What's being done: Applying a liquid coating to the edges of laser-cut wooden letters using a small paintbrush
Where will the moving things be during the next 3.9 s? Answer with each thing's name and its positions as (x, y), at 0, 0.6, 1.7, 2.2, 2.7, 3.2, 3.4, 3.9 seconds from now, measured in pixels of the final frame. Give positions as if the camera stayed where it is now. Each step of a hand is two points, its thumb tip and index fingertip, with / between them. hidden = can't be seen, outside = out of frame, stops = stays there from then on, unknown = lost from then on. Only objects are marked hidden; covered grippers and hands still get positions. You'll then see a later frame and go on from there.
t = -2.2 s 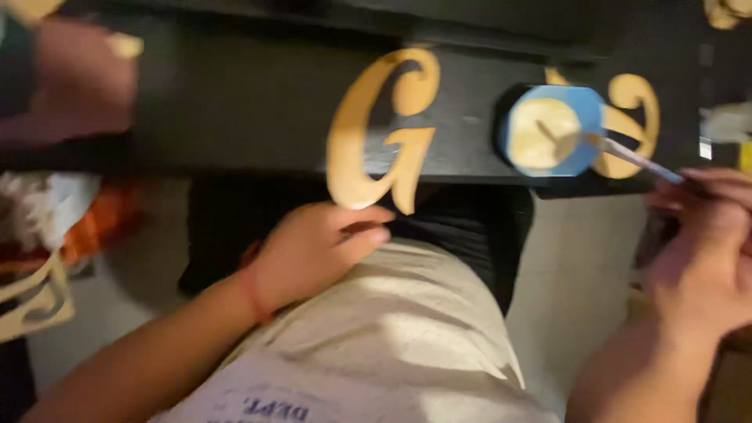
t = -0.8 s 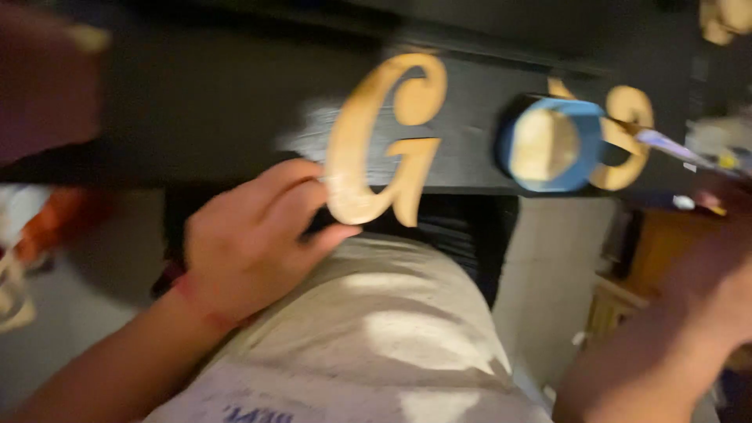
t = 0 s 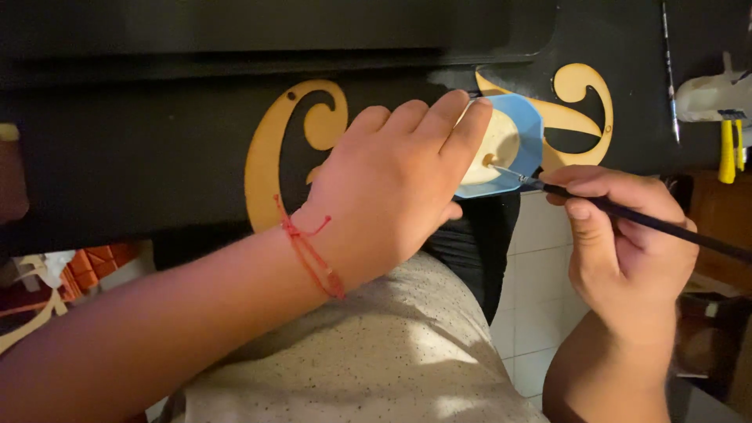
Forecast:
wooden letter G: (288, 153) (288, 153) (293, 172) (298, 166) (312, 166) (310, 164) (314, 164) (307, 165)
black-handled paintbrush: (617, 209) (608, 172) (441, 277) (449, 198) (450, 246) (445, 254) (450, 255) (434, 265)
small blue cup: (496, 146) (498, 143) (475, 141) stops
left hand: (448, 206)/(472, 111) (440, 200)/(485, 90) (266, 273)/(224, 163) (281, 251)/(224, 157) (295, 248)/(231, 156) (295, 242)/(233, 155) (298, 240)/(236, 155) (290, 234)/(236, 157)
right hand: (575, 194)/(573, 188) (611, 170)/(620, 162) (403, 256)/(425, 262) (422, 191)/(455, 195) (425, 242)/(435, 243) (445, 266)/(435, 245) (436, 268)/(435, 247) (432, 292)/(425, 260)

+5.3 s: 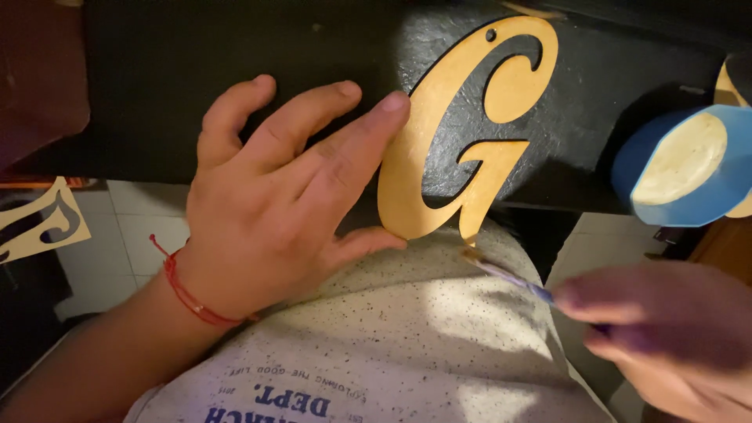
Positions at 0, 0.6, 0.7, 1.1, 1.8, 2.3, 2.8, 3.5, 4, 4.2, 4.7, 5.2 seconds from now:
wooden letter G: (461, 129) (461, 131) (462, 129) (467, 130) (464, 129) (460, 129) (455, 133) (454, 134) (450, 138) (445, 138) (446, 143) (452, 145)
black-handled paintbrush: (582, 315) (579, 303) (564, 294) (646, 235) (621, 257) (559, 305) (610, 265) (583, 288) (611, 272) (534, 284) (580, 290) (560, 307)
left hand: (427, 232)/(394, 106) (432, 226)/(393, 105) (433, 229)/(393, 104) (430, 240)/(400, 107) (426, 240)/(398, 111) (416, 244)/(394, 118) (410, 245)/(392, 121) (411, 246)/(394, 120) (408, 244)/(390, 126) (408, 246)/(387, 126) (421, 235)/(387, 132) (407, 234)/(387, 123)
right hand: (646, 353)/(614, 333) (593, 345)/(609, 318) (596, 338)/(580, 301) (646, 256)/(663, 258) (620, 271)/(664, 274) (602, 341)/(569, 301) (633, 291)/(620, 267) (606, 331)/(622, 282) (635, 310)/(616, 279) (543, 304)/(558, 288) (600, 322)/(609, 311) (560, 348)/(581, 338)

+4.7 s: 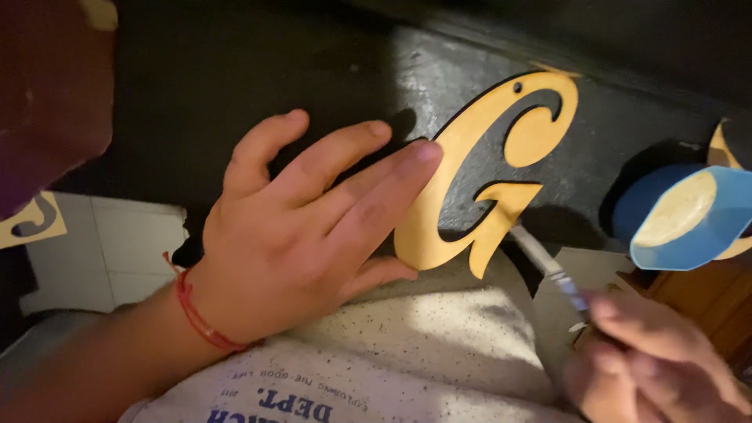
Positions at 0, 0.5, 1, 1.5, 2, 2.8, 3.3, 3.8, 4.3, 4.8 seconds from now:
wooden letter G: (482, 174) (485, 175) (479, 178) (474, 179) (469, 184) (475, 179) (475, 177) (471, 179) (467, 182) (461, 188)
black-handled paintbrush: (584, 315) (566, 330) (523, 342) (499, 346) (511, 315) (525, 295) (526, 276) (512, 335) (500, 308) (511, 314)
left hand: (446, 258)/(428, 160) (427, 254)/(431, 152) (370, 177)/(432, 135) (378, 172)/(430, 127) (360, 173)/(423, 131) (367, 167)/(428, 127) (372, 168)/(426, 122) (372, 164)/(426, 124) (371, 162)/(418, 126) (369, 167)/(416, 130)
right hand: (602, 347)/(612, 337) (563, 369)/(587, 362) (526, 371)/(548, 365) (524, 383)/(511, 343) (523, 361)/(525, 347) (539, 348)/(526, 308) (549, 330)/(529, 298) (549, 380)/(535, 347) (534, 342)/(507, 294) (536, 343)/(509, 306)

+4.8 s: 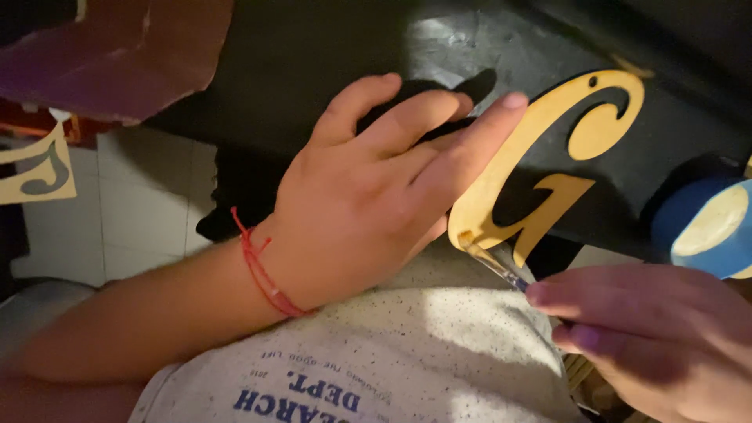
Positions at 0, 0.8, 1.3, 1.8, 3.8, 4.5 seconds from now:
wooden letter G: (543, 165) (546, 158) (548, 160) (544, 158) (553, 188) (560, 210)
black-handled paintbrush: (546, 305) (526, 304) (594, 197) (638, 189) (685, 356) (593, 346)
left hand: (446, 141)/(510, 104) (466, 138)/(515, 102) (450, 141)/(514, 98) (450, 141)/(513, 97) (452, 216)/(510, 131) (435, 275)/(503, 203)
right hand: (569, 335)/(546, 297) (541, 372)/(531, 332) (607, 225)/(601, 205) (668, 198)/(643, 197) (743, 368)/(726, 371) (587, 346)/(568, 329)

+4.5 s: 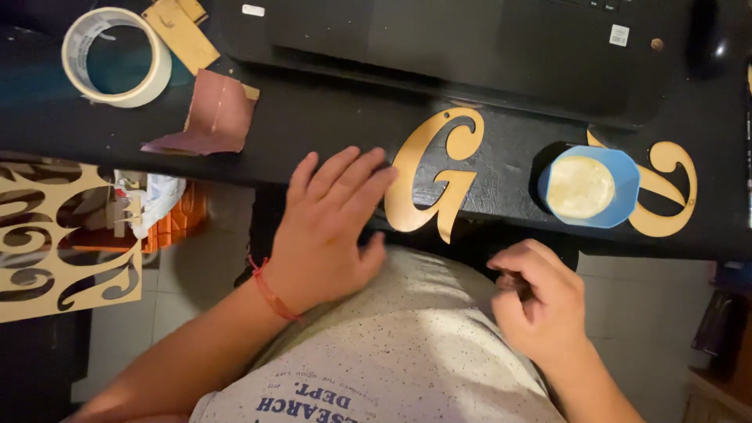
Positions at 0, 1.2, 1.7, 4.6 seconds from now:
wooden letter G: (432, 174) (570, 281) (551, 331) hidden
black-handled paintbrush: (515, 282) outside (696, 316) hidden
left hand: (379, 236)/(395, 172) (506, 282)/(532, 290) (497, 352)/(536, 366) (514, 206)/(488, 208)
right hand: (512, 284)/(493, 273) (677, 290)/(650, 271) (627, 296)/(629, 301) unknown

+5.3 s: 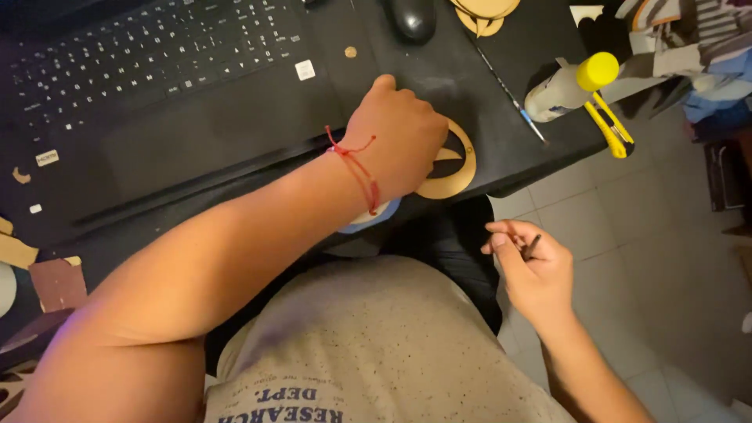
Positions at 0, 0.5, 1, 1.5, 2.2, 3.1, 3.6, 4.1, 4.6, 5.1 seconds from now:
black-handled paintbrush: (530, 248) (481, 211) (501, 216) (510, 207) (637, 234) outside outside hidden outside outside
wooden letter P: (448, 159) (439, 156) (441, 154) (475, 166) (574, 144) outside outside hidden outside outside
left hand: (417, 155)/(413, 157) (423, 156)/(414, 141) (391, 131)/(396, 141) (455, 150)/(460, 169) (487, 180)/(474, 156) outside outside unknown
right hand: (499, 234)/(490, 228) (459, 206)/(464, 183) (468, 204)/(472, 180) (483, 184)/(487, 198) (580, 182)/(593, 184) outside outside outside outside outside

